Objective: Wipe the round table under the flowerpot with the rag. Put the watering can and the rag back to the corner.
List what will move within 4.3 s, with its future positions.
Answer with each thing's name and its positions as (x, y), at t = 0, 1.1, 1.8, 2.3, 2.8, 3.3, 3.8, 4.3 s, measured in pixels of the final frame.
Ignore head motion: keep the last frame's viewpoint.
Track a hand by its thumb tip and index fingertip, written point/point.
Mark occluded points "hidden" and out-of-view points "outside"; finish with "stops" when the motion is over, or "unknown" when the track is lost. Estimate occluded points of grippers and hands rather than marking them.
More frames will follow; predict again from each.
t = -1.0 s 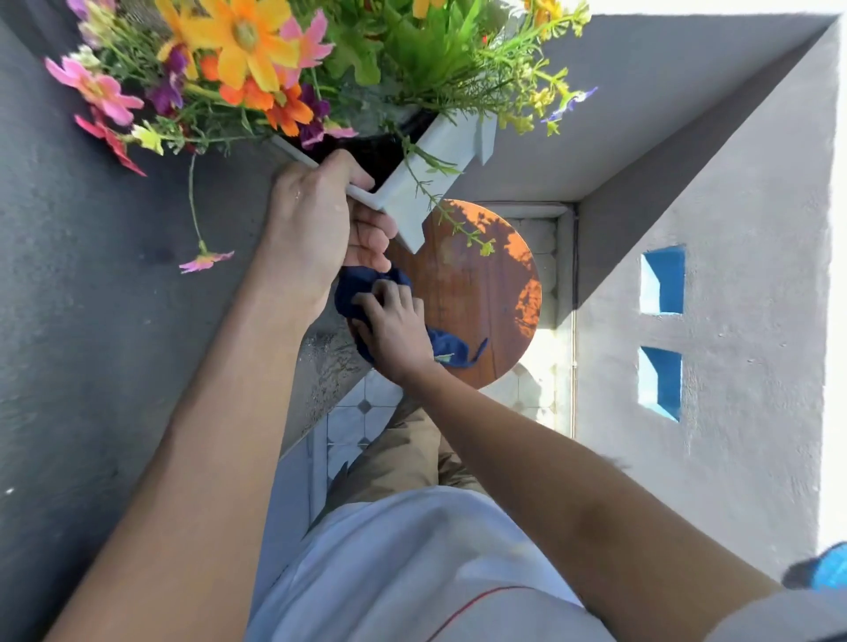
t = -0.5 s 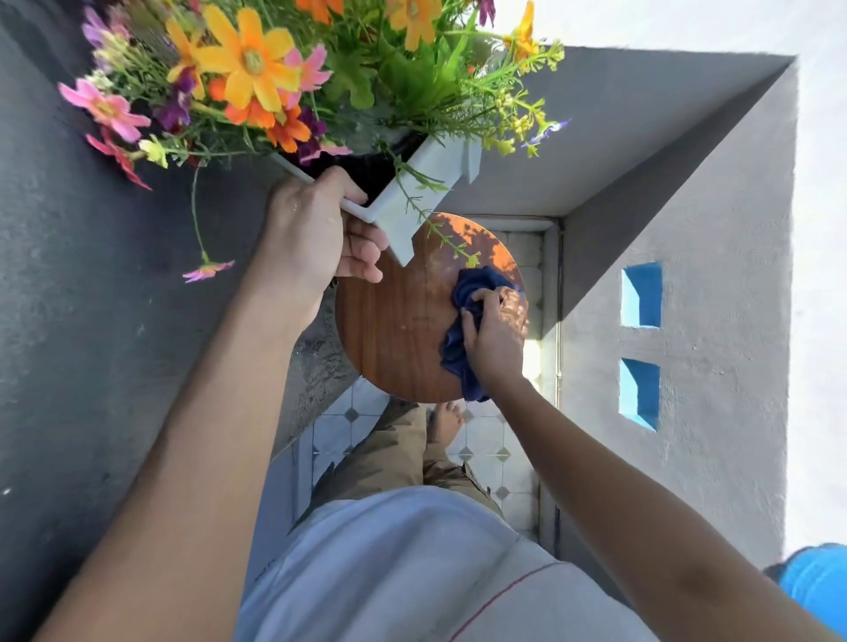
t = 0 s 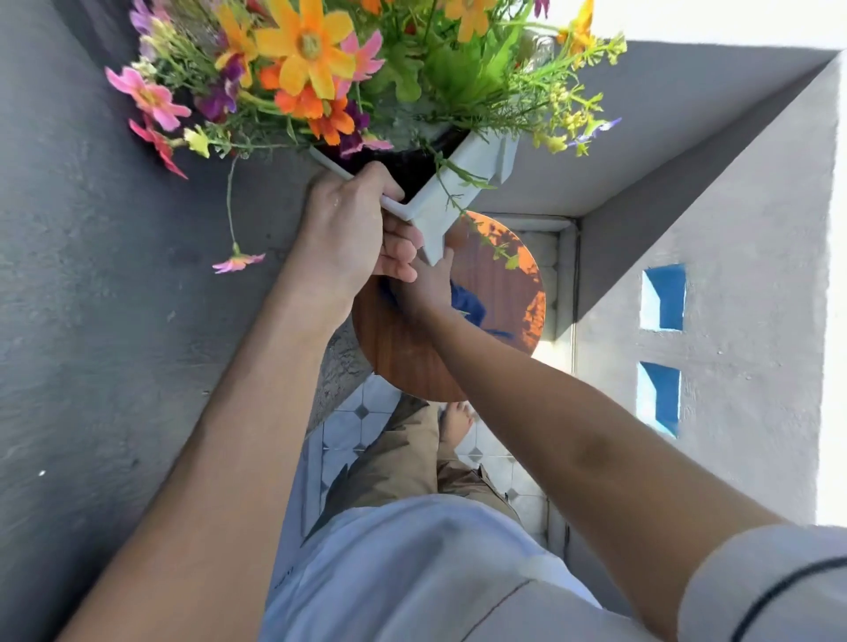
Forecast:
white flowerpot with colorful flowers: (397, 119) (445, 312) (468, 296) stops
dark blue rag: (461, 304) (588, 422) (774, 574) hidden outside outside outside (627, 420)
blue watering can: outside outside outside outside outside outside outside (577, 358)
left hand: (394, 191)/(420, 213) (497, 380)/(530, 410) (639, 464)/(655, 483) outside outside outside outside (619, 370)/(600, 386)
right hand: (395, 272)/(412, 241) (609, 422)/(619, 416) (819, 594)/(843, 587) unknown

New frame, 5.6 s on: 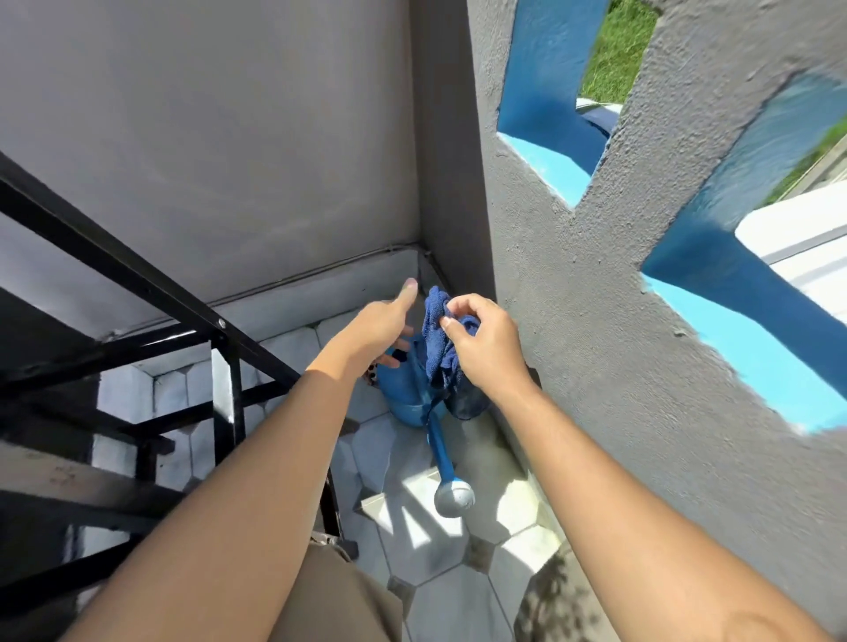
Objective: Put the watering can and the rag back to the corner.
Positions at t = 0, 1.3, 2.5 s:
dark blue rag: (441, 342) (420, 354) (419, 353)
left hand: (420, 285)/(416, 322) (410, 364)/(402, 333) (410, 364)/(403, 334)
right hand: (447, 318)/(445, 316) (439, 380)/(436, 347) (440, 375)/(436, 345)

